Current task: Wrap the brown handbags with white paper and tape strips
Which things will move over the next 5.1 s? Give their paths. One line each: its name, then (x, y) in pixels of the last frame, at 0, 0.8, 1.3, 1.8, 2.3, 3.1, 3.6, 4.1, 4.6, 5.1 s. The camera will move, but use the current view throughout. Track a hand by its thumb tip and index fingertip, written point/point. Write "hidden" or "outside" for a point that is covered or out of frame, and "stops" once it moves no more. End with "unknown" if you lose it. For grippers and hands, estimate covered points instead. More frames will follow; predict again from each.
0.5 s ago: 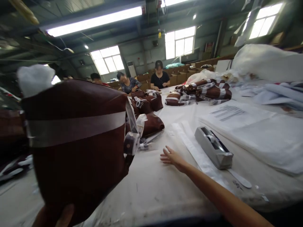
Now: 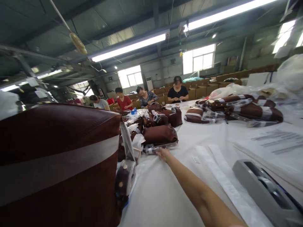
brown leather handbag: hidden (155, 175) (147, 181) (150, 174) (171, 167) (188, 206) (199, 214) (196, 219) (194, 215) (197, 216)
white paper strip: hidden outside outside (200, 221) outside outside outside outside outside (162, 179)
right hand: (156, 144)/(156, 145) outside/(239, 215) outside (180, 223)/(174, 197) (164, 199)/(164, 183) (167, 174)/(161, 177) (175, 180)/(167, 180) (165, 178)/(163, 182) (162, 178)/(162, 181) (166, 174)/(162, 172)

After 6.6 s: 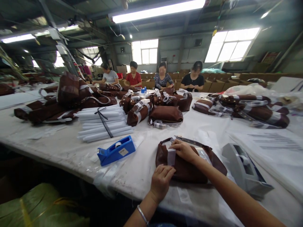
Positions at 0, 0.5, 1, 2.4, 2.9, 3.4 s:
white paper strip: (171, 155) (171, 155) (171, 157) (173, 163) stops
left hand: (169, 173)/(176, 170) (168, 176)/(176, 171) (171, 178)/(176, 170) (171, 181)/(180, 177) stops
right hand: (174, 150)/(169, 149) (178, 165)/(169, 161) (178, 178)/(173, 177) (174, 156)/(171, 148) (198, 219)/(186, 209) outside/(178, 222)

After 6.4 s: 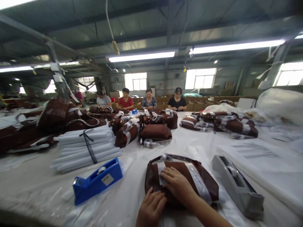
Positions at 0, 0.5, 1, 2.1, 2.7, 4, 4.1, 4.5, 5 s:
white paper strip: (162, 173) (162, 173) (161, 170) (163, 177) (164, 181) stops
left hand: (162, 202)/(167, 198) (161, 199)/(167, 197) (160, 198)/(166, 197) (162, 203)/(167, 195) (162, 203)/(168, 194) (162, 206)/(168, 198) stops
right hand: (166, 180)/(159, 173) (168, 187)/(163, 188) (166, 177)/(160, 177) (177, 218)/(166, 211) outside (186, 226)/(170, 224) (182, 219)/(169, 218) (173, 188)/(165, 187) (164, 180)/(166, 181)

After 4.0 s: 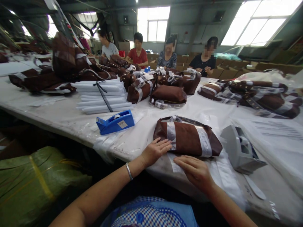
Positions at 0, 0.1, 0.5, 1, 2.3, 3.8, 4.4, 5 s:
white paper strip: (171, 135) (172, 135) (172, 135) (171, 136) (169, 135) (172, 136) (173, 142) (171, 139)
piece of clear tape: hidden hidden hidden hidden (249, 146) (181, 148) (170, 137) (171, 135)
right hand: (185, 165)/(173, 161) (184, 160)/(173, 157) (180, 141)/(173, 139) (171, 135)/(173, 135) (251, 146)/(249, 149) (183, 151)/(182, 150) (169, 135)/(171, 131) (165, 128)/(164, 121)

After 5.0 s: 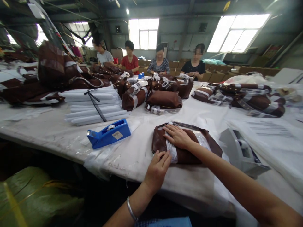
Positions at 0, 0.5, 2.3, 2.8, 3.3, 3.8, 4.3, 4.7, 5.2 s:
brown leather handbag: (186, 144) (183, 145) hidden (236, 85) stops
white paper strip: (171, 148) (166, 140) hidden (225, 90) stops
brown leather handbag: (164, 100) (164, 100) (164, 100) (164, 100) (170, 100) (182, 159) (175, 153) (174, 150) (174, 149)
left hand: (166, 164)/(172, 157) (174, 160)/(176, 149) (143, 145)/(146, 143) unknown
right hand: (164, 137)/(162, 129) (176, 129)/(173, 121) unknown

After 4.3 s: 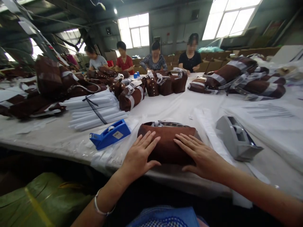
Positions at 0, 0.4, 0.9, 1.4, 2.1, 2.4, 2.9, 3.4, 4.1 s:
brown leather handbag: (169, 144) (169, 140) (170, 141) (169, 136) (166, 136) (167, 135) (167, 137) (166, 135) (164, 134)
left hand: (158, 161)/(160, 138) (151, 155)/(163, 147) (155, 154)/(169, 145) (156, 152)/(170, 147) (161, 157)/(168, 147) (166, 135)/(168, 123) (159, 137)/(159, 127) (158, 142)/(156, 129) (150, 141)/(151, 130)
right hand: (184, 166)/(175, 139) (186, 156)/(175, 146) (186, 155)/(174, 147) (183, 152)/(171, 149) (166, 141)/(163, 129) (166, 140)/(164, 127) (176, 130)/(180, 109) (176, 137)/(178, 123) (161, 140)/(156, 131)

